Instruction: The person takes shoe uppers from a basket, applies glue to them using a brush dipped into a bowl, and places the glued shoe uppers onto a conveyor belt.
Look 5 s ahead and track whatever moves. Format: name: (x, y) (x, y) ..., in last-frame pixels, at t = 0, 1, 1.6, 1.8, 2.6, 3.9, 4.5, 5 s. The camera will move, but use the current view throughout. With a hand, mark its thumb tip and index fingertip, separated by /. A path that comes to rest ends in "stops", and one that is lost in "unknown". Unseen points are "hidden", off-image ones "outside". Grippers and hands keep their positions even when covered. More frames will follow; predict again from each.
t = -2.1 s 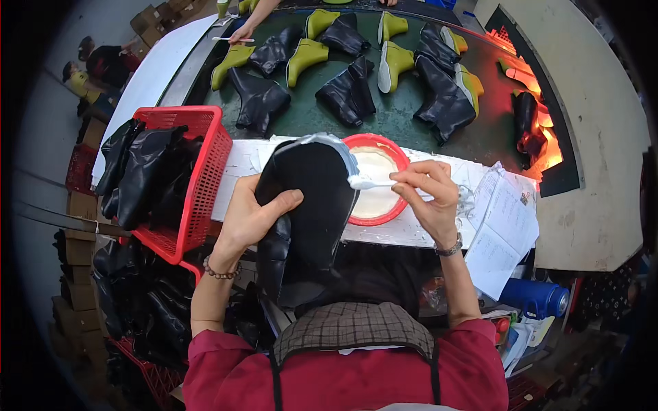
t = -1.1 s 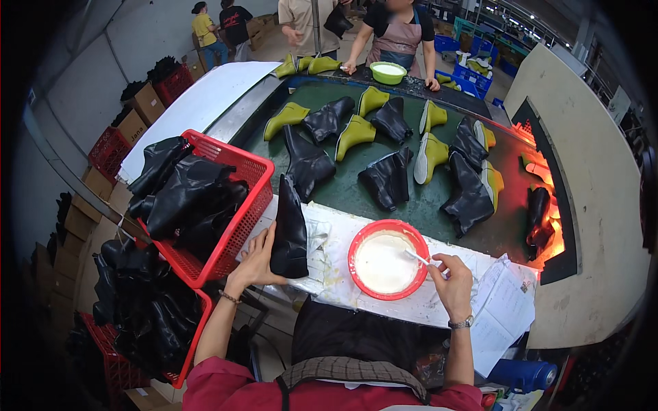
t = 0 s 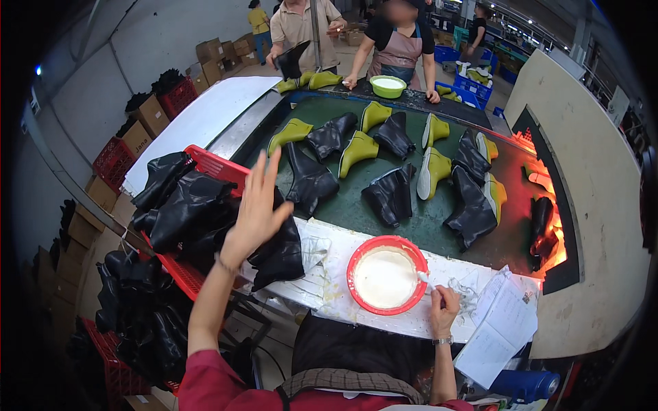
white and purple glue brush: (431, 286) (435, 293) (373, 247) (289, 264) (373, 261) (345, 251) (337, 260) (384, 251)
black shoe upper: (291, 60) (252, 92) (194, 267) (209, 292) (297, 304) (304, 323) (315, 331) (307, 313)
left hand: (287, 206)/(275, 151) (251, 103)/(247, 98) (178, 216)/(199, 204) (215, 253)/(232, 229) (302, 276)/(304, 259) (307, 286)/(309, 274) (318, 303)/(324, 294) (310, 302)/(310, 287)
right hand: (433, 292)/(436, 290) (434, 294)/(437, 293) (330, 269)/(348, 229) (262, 289)/(272, 245) (332, 267)/(351, 249) (325, 280)/(333, 278) (331, 289)/(338, 284) (386, 264)/(390, 256)

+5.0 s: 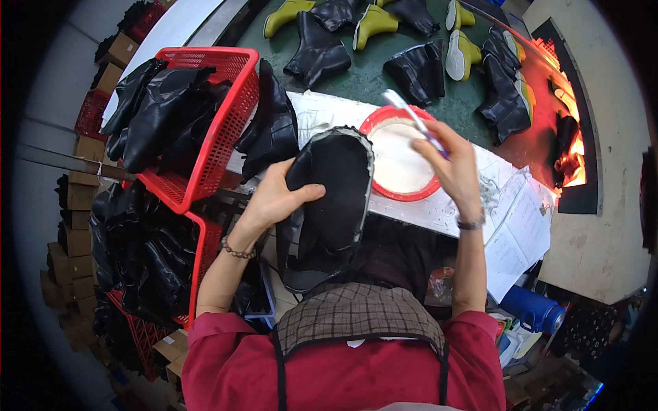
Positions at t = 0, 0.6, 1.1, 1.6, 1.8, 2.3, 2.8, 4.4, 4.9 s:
white and purple glue brush: (416, 122) (455, 174) (459, 182) stops
black shoe upper: (326, 206) (297, 148) (360, 113) (362, 108) (348, 107) (323, 114) (284, 95) (311, 107) (247, 176)
left hand: (322, 190)/(321, 171) (284, 125)/(287, 113) (315, 97)/(331, 81) (349, 146)/(344, 103) (331, 147)/(321, 93) (302, 157)/(304, 104) (284, 166)/(272, 116) (123, 183)/(170, 130) (235, 136)/(224, 154)
right hand: (415, 141)/(418, 131) (459, 180)/(468, 166) (375, 189)/(417, 137) (391, 161)/(393, 123) (380, 170)/(388, 129) (364, 173)/(391, 117) (311, 180)/(312, 162) (260, 167)/(250, 143) (251, 188)/(250, 174)

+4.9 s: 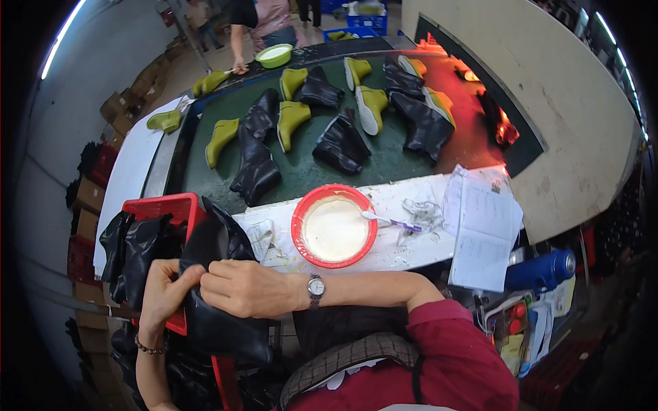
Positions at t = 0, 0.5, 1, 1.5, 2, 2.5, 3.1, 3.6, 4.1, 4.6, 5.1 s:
white and purple glue brush: (391, 221) (391, 221) (391, 221) (391, 221) (391, 221) (399, 222) (412, 230) (408, 221) (395, 211) (388, 218) (368, 225)
black shoe upper: (232, 231) (232, 231) (232, 231) (232, 231) (232, 231) (232, 231) (232, 231) (232, 231) (232, 231) (222, 240) (273, 230)
black shoe upper: (221, 293) (162, 255) (209, 252) (223, 280) (271, 230) (160, 164) (142, 171) (151, 175) stops
left hand: (201, 268)/(199, 282) (128, 223)/(140, 237) (132, 274)/(123, 228) (169, 294)/(215, 237) (269, 289)/(265, 257) (155, 174)/(161, 177) (142, 187)/(135, 174) (148, 161)/(143, 149) (261, 282)/(218, 244) (226, 277)/(209, 252) (268, 267)/(248, 240)
right hand: (222, 301)/(216, 291) (219, 277)/(183, 233) (227, 279)/(212, 205) (247, 297)/(238, 271) (281, 241)/(282, 225) (403, 212)/(401, 208) (414, 217)/(409, 221) (411, 213)/(405, 215) (407, 208)/(401, 202) (392, 224)/(389, 216) (373, 226)/(379, 226)

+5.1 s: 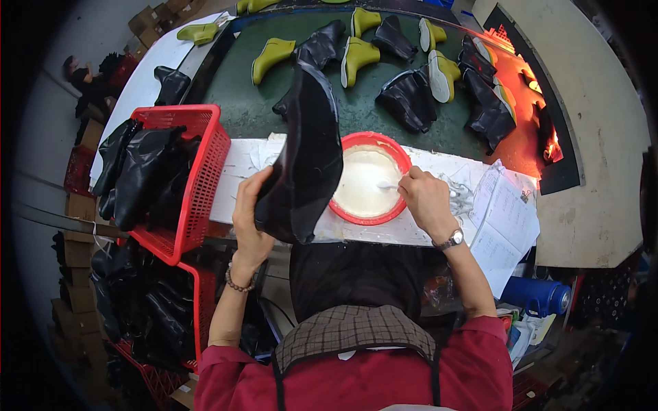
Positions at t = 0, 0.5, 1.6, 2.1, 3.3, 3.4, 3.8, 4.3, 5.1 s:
white and purple glue brush: (399, 186) (402, 163) (360, 217) (363, 177) (389, 174) (377, 168) (370, 161) (337, 135) (426, 166)
black shoe upper: (303, 164) (337, 187) (315, 126) (296, 135) (288, 203) (297, 209) (327, 223) (348, 215) (240, 52)
left hand: (284, 205)/(269, 169) (306, 222)/(300, 189) (311, 157)/(269, 130) (289, 172)/(254, 145) (241, 196)/(234, 182) (249, 201)/(244, 185) (273, 230)/(276, 213) (286, 243)/(309, 218) (249, 69)/(246, 68)
right hand: (403, 189)/(409, 191) (409, 173)/(412, 167) (372, 228)/(370, 214) (377, 191)/(379, 179) (400, 179)/(400, 169) (394, 174)/(391, 163) (392, 163)/(388, 153) (364, 137)/(358, 126) (430, 180)/(428, 189)

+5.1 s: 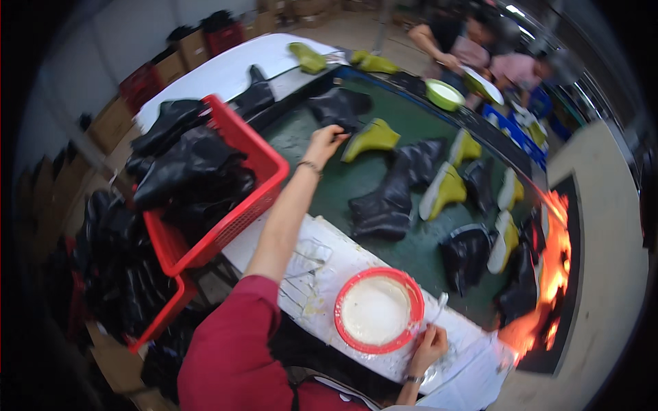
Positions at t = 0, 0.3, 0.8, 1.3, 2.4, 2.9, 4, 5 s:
white and purple glue brush: (437, 313) (442, 311) (443, 307) (439, 306) (434, 304) (441, 307) (441, 304) (412, 336)
black shoe upper: (339, 107) (344, 114) (354, 125) stops
black shoe upper: (168, 123) (168, 123) (169, 125) (182, 107) (239, 148) (227, 177) (249, 186) (277, 255)
left hand: (339, 130)/(337, 127) (341, 138)/(327, 127) (156, 150)/(145, 137) (162, 101)/(162, 101) (225, 147)/(217, 116) (209, 173)/(224, 161) (213, 195)/(222, 187) (301, 238)/(286, 200)
right hand: (433, 325)/(426, 331) (440, 324)/(432, 330) (438, 319)/(431, 324) (438, 317)/(431, 321) (430, 318)/(426, 320) (435, 321)/(430, 322) (440, 320)/(434, 319) (414, 344)/(421, 339)

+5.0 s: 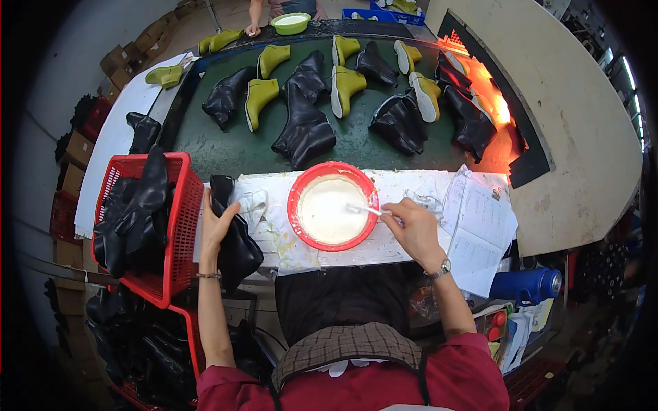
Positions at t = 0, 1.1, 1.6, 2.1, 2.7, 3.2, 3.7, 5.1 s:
white and purple glue brush: (374, 212) (388, 199) (388, 199) (388, 199) (388, 199) (388, 199) (382, 194) (325, 194)
black shoe upper: (232, 234) (239, 218) (233, 221) (232, 220) (230, 219) (232, 220) (229, 229) (277, 255)
left hand: (236, 205)/(209, 188) (253, 218)/(226, 189) (245, 228)/(217, 199) (245, 228)/(217, 199) (245, 229)/(216, 200) (246, 222)/(219, 194) (232, 211)/(216, 185) (272, 238)/(270, 230)
right hand: (384, 217)/(387, 209) (457, 117)/(465, 96) (450, 104)/(459, 93) (447, 94)/(458, 94) (462, 88)/(462, 95) (481, 132)/(476, 144) (394, 212)/(395, 202) (327, 220)/(327, 197)

